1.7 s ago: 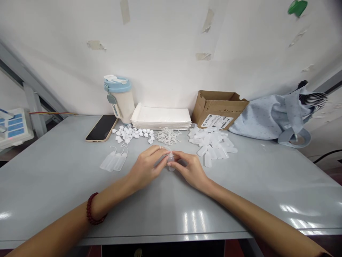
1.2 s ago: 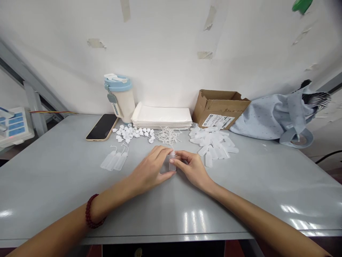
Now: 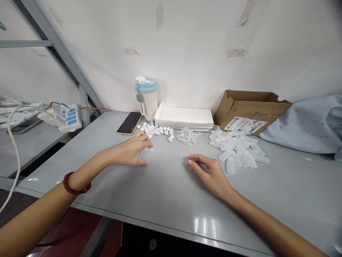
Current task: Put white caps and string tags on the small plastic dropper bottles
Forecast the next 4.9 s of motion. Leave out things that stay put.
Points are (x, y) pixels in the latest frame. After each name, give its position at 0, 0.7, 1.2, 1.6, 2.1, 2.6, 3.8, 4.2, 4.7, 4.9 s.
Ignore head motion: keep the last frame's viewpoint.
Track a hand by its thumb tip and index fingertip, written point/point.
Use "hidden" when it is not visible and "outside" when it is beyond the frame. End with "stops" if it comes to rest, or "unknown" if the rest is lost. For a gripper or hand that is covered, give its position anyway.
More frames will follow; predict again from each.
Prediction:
small translucent dropper bottle: hidden hidden hidden hidden hidden (226, 155) (205, 165) (199, 165) (200, 167) (200, 164)
thin white string tag: hidden hidden hidden hidden (193, 139) (192, 152) (189, 152) (196, 154) stops
left hand: (148, 162)/(153, 151) (162, 155)/(163, 143) (188, 140)/(187, 140) (190, 139)/(186, 141) (192, 140)/(191, 144) (187, 159)/(187, 158) (192, 162)/(190, 164) (193, 163)/(195, 165) (194, 163)/(196, 166) (192, 161)/(194, 164)
right hand: (190, 161)/(186, 160) (194, 157)/(190, 157) (208, 148)/(203, 149) (216, 146)/(212, 147) (224, 143)/(219, 147) (233, 153)/(229, 157) (204, 167)/(202, 167) (199, 169)/(197, 167) (198, 167)/(195, 162) (199, 164)/(197, 160)

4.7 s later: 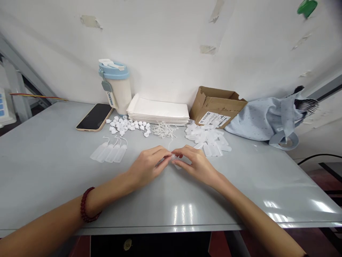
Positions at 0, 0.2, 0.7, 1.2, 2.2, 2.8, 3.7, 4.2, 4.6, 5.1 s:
small translucent dropper bottle: (176, 161) (176, 157) (173, 157) (172, 156) (173, 158) (139, 153) (127, 154) (131, 155) (135, 156) (150, 160)
thin white string tag: (170, 146) (172, 146) (174, 144) (172, 143) (175, 140) (145, 140) (140, 140) (137, 140) (146, 143) (159, 147)
left hand: (169, 157)/(172, 159) (167, 156)/(169, 158) (170, 155)/(172, 155) (169, 155)/(170, 156) (173, 167)/(175, 148) (136, 159)/(143, 147) (123, 161)/(129, 152) (127, 162)/(131, 152) (133, 165)/(139, 151) (146, 171)/(155, 154)
right hand: (174, 161)/(171, 156) (174, 157)/(173, 154) (174, 157)/(171, 154) (173, 157)/(168, 153) (174, 157)/(164, 150) (170, 156)/(164, 154) (169, 158)/(165, 155) (170, 157)/(166, 155) (170, 157)/(165, 156) (168, 158)/(162, 157)

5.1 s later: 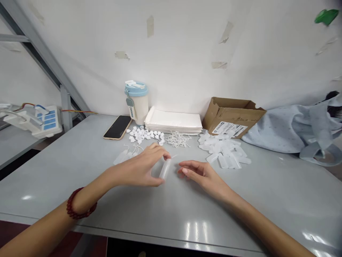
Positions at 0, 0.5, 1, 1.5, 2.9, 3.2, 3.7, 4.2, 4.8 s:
small translucent dropper bottle: (165, 169) (184, 177) (182, 180) (157, 164) (145, 161) (150, 163) (145, 161) stops
thin white string tag: (174, 156) (192, 155) (187, 158) (160, 151) (149, 148) (155, 149) (152, 152) stops
left hand: (161, 179)/(170, 163) (182, 186)/(187, 165) (178, 188)/(186, 173) (155, 172)/(159, 158) (144, 172)/(150, 155) (149, 172)/(153, 158) (141, 169)/(147, 157) (139, 167)/(145, 159) (139, 167)/(143, 160)
right hand: (183, 168)/(177, 166) (187, 165)/(181, 169) (181, 170)/(183, 175) (182, 169)/(180, 173) stops

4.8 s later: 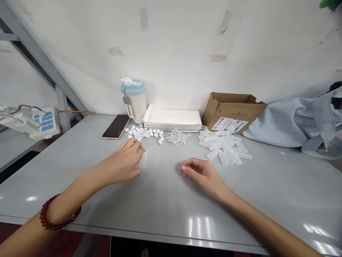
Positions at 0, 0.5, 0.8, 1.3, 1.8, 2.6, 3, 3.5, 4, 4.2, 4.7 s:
small translucent dropper bottle: hidden hidden hidden hidden hidden hidden hidden (215, 152) (196, 154) (187, 161) (189, 164)
thin white string tag: hidden hidden hidden hidden hidden hidden hidden (171, 129) (178, 147) (180, 147) (186, 148)
left hand: (139, 166)/(142, 158) (140, 164)/(141, 158) (143, 164)/(144, 156) (145, 165)/(149, 156) (141, 166)/(148, 158) (165, 146)/(165, 142) (170, 135)/(169, 141) (172, 133)/(170, 138) (179, 147)/(179, 150) (182, 151)/(182, 154) (187, 160)/(186, 160)
right hand: (183, 167)/(180, 171) (182, 167)/(180, 171) (183, 167)/(180, 171) (183, 167)/(180, 171) (183, 167)/(180, 171) (206, 148)/(202, 149) (211, 149)/(208, 154) (215, 154)/(217, 153) (194, 159)/(193, 155) (187, 168)/(185, 161) (188, 168)/(186, 157)

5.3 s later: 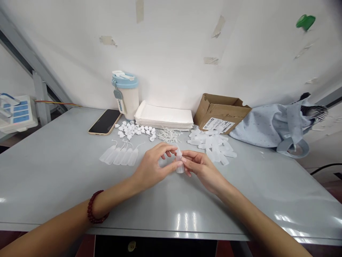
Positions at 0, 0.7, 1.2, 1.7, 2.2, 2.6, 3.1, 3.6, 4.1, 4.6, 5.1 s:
small translucent dropper bottle: (180, 163) (178, 163) (174, 165) (140, 156) stops
small translucent dropper bottle: hidden hidden hidden hidden hidden hidden hidden hidden (194, 141) (194, 145) (179, 154)
thin white string tag: hidden hidden hidden hidden hidden hidden hidden hidden (175, 130) (170, 131) (172, 148)
left hand: (180, 162)/(179, 152) (174, 167)/(183, 155) (171, 170)/(177, 158) (137, 161)/(142, 154) (135, 161)/(140, 155) (135, 163)/(140, 155) (137, 167)/(141, 153) (169, 138)/(167, 137) (176, 130)/(174, 132) (172, 134)/(170, 133) (172, 150)/(174, 151)
right hand: (181, 158)/(174, 157) (181, 155)/(175, 156) (175, 162)/(170, 160) (173, 163)/(170, 162) (176, 161)/(171, 162) (176, 161)/(172, 162) (177, 160)/(173, 161) (199, 143)/(195, 139) (199, 145)/(191, 143) (193, 147)/(189, 141) (180, 159)/(177, 153)

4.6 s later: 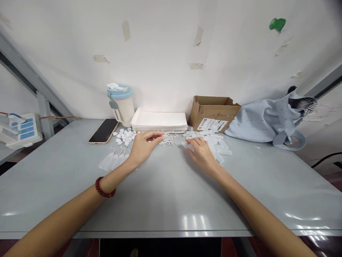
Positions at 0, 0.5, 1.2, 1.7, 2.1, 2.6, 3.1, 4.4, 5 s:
small translucent dropper bottle: (189, 146) (173, 156) (173, 156) (175, 154) (174, 151) (176, 158) (175, 161) (142, 163) (142, 162)
thin white string tag: (164, 135) (166, 151) (170, 150) (172, 151) (170, 147) (171, 144) (172, 146) hidden hidden
left hand: (165, 137)/(164, 136) (166, 152)/(168, 154) (168, 158)/(173, 154) (169, 159)/(175, 153) (166, 156)/(173, 153) (177, 167)/(175, 146) (174, 166)/(178, 154) (143, 172)/(146, 157) (143, 172)/(146, 156)
right hand: (188, 148)/(184, 143) (174, 160)/(172, 155) (176, 160)/(170, 150) (176, 157)/(174, 150) (176, 156)/(175, 149) (178, 155)/(171, 149) (176, 154)/(169, 155) (176, 154)/(174, 162) (176, 154)/(174, 162)

